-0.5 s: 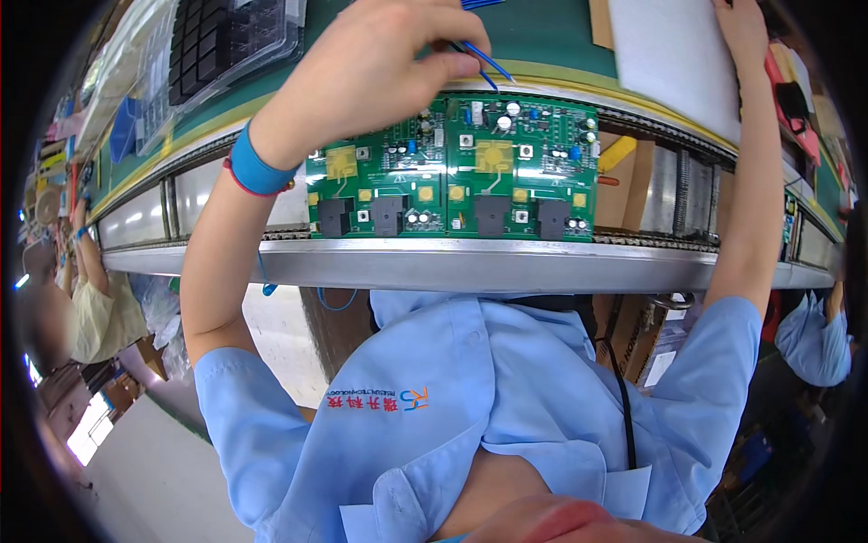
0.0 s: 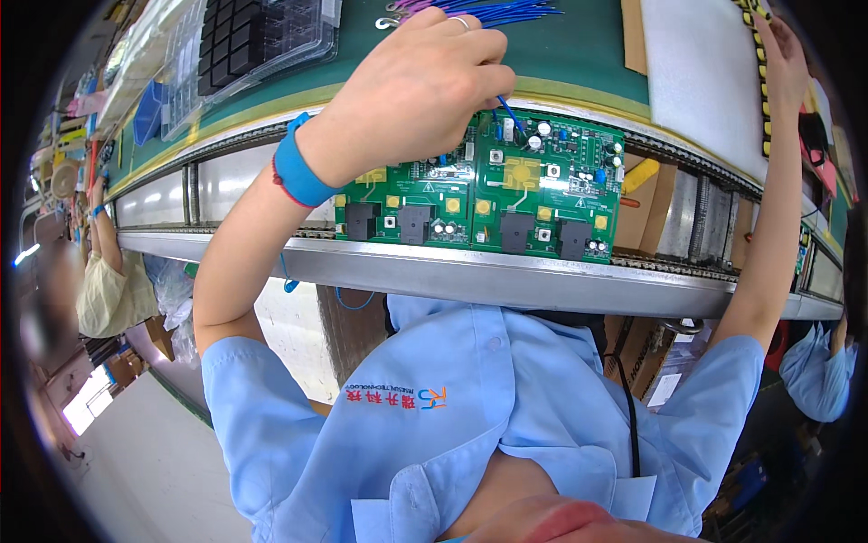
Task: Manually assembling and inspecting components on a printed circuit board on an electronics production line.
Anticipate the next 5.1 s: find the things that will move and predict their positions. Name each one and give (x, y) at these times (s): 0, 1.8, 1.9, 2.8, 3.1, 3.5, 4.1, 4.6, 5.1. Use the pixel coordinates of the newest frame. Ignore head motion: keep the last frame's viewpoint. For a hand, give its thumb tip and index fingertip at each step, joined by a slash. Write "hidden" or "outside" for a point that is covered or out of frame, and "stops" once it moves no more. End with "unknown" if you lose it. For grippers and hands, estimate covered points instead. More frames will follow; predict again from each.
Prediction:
blue wire with ring terminal: (505, 105) (473, 69) stops
blue wire with ring terminal: hidden (387, 45) (383, 46) (392, 51) (393, 48) (390, 53) (390, 57) (370, 80) (354, 101)
left hand: (485, 97)/(497, 91) (357, 62)/(361, 52) (358, 61)/(362, 51) (369, 59)/(367, 57) (360, 67)/(364, 57) (382, 56)/(373, 57) (383, 58)/(373, 62) (381, 64)/(371, 68) (353, 88)/(346, 90)

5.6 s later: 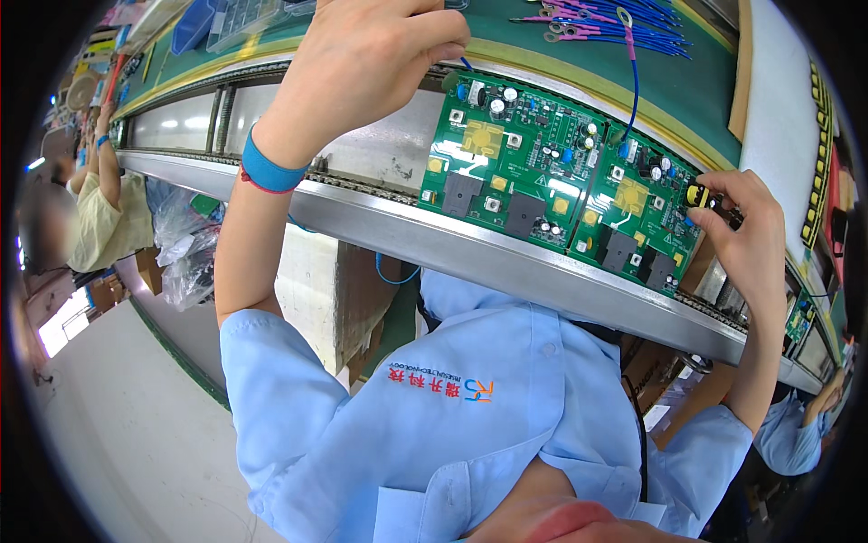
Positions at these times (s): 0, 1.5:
blue wire with ring terminal: (464, 60) (436, 34)
left hand: (475, 42)/(466, 41) (582, 275)/(613, 253)

